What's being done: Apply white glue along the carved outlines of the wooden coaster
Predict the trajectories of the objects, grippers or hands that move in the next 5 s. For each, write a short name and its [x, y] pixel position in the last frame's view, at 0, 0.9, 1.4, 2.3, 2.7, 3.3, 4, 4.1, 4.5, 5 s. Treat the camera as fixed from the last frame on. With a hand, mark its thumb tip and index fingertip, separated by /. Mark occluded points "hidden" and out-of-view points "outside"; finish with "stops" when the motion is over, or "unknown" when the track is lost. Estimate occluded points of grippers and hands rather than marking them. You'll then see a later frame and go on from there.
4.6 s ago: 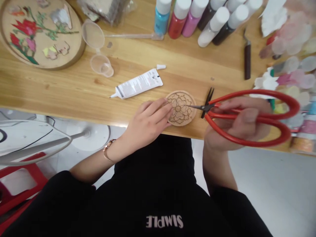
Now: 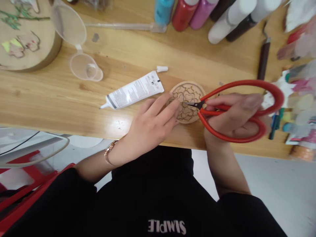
red-handled scissors: hidden [233, 107] [231, 110] [239, 105] stops
left hand: [178, 118]/[181, 108] [178, 122]/[181, 110] [180, 125]/[184, 103] [174, 118]/[176, 115] [180, 120]/[178, 100] [187, 123]/[191, 117] [177, 120]/[183, 115] [179, 119]/[183, 114] [187, 112]/[182, 115] [189, 110]/[179, 114]

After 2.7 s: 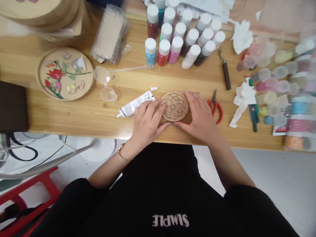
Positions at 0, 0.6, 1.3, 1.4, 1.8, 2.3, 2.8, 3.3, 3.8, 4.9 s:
black tweezers: [200, 104] [200, 104] [200, 104] [200, 104] [200, 104] [200, 104] [200, 104] [200, 104] [198, 106] [187, 105]
left hand: [170, 121]/[166, 107] [175, 122]/[177, 118] [167, 120]/[170, 116] [168, 119]/[170, 116] [174, 114]/[172, 117] [175, 113]/[170, 117] [181, 111]/[174, 118] [169, 82]/[165, 86] [167, 99]/[164, 100] [187, 142]/[196, 130]
right hand: [173, 122]/[182, 93] [175, 120]/[178, 93] [178, 125]/[175, 120] [178, 124]/[175, 120] [178, 124]/[175, 119] [178, 124]/[174, 119] [191, 118]/[186, 111] [202, 110]/[198, 107] [199, 108]/[193, 98] [177, 109]/[171, 105]

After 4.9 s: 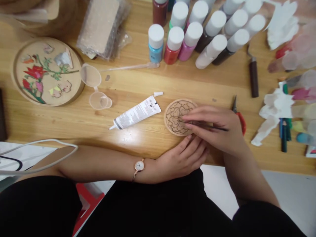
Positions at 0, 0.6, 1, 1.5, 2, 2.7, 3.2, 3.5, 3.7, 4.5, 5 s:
right hand: [187, 124]/[180, 120] [183, 123]/[176, 119] [184, 123]/[178, 119] [187, 122]/[179, 119] [187, 123]/[179, 119] [187, 121]/[180, 118] [187, 121]/[179, 118] [187, 121]/[180, 117] [188, 120]/[180, 119] [189, 122]/[179, 122] [189, 126]/[180, 127]

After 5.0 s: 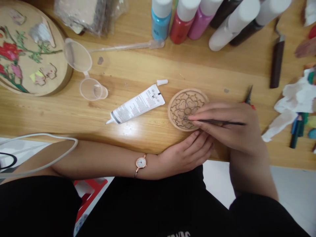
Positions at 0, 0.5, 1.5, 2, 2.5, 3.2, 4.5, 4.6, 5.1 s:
black tweezers: [216, 122] [236, 100] [228, 90] [224, 86] stops
white glue tube: [138, 104] [138, 104] [138, 104] [137, 109] [189, 147] [248, 105] [243, 105] stops
left hand: [200, 157]/[212, 143] [200, 158]/[214, 144] [204, 163]/[214, 154] [127, 122]/[118, 103] [158, 168]/[149, 165] [181, 144]/[177, 127] [176, 142]/[179, 127] [176, 141]/[178, 127] [176, 140]/[177, 127]
right hand: [197, 120]/[188, 122] [224, 96]/[214, 90] [173, 108]/[168, 102] [136, 150]/[132, 143] [167, 169]/[154, 143] [205, 99]/[202, 103] [202, 101]/[196, 104] stops

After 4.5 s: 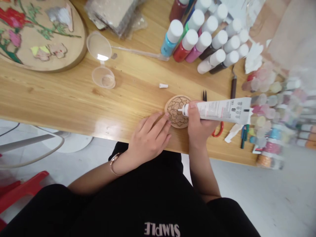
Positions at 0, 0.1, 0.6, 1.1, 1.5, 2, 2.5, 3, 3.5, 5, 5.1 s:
right hand: [193, 103]/[187, 106] [193, 103]/[187, 106] [192, 102]/[187, 105] [191, 103]/[186, 105] [192, 103]/[188, 105] [188, 104]/[185, 105] [188, 104]/[184, 105] [186, 104]/[182, 106] [189, 103]/[185, 105] stops

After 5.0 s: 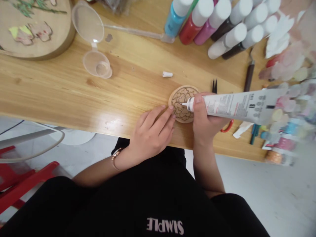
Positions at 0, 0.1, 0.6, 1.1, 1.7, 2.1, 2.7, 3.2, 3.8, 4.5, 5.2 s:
black tweezers: [214, 88] [214, 88] [214, 88] [214, 88] [214, 88] [214, 88] [214, 88] [214, 88] [215, 91] [272, 101] [282, 105]
white glue tube: [230, 105] [230, 106] [230, 107] [230, 106] [230, 106] [230, 106] [230, 110] [149, 113] [136, 99] [132, 98] [132, 98]
left hand: [172, 128]/[175, 116] [172, 128]/[175, 116] [171, 128]/[175, 116] [171, 128]/[175, 116] [171, 128]/[177, 117] [172, 128]/[176, 116] [188, 133]/[192, 100] [142, 127]/[147, 115] [125, 108]/[126, 95] [167, 105]/[161, 93] [162, 83]/[161, 79]
right hand: [198, 96]/[192, 99] [197, 96]/[192, 99] [199, 96]/[193, 99] [198, 96]/[193, 99] [199, 96]/[193, 100] [197, 97]/[192, 100] [228, 106]/[203, 105] [198, 150]/[189, 146] [216, 93]/[217, 83] [278, 87]/[278, 62] [270, 94]/[294, 64]

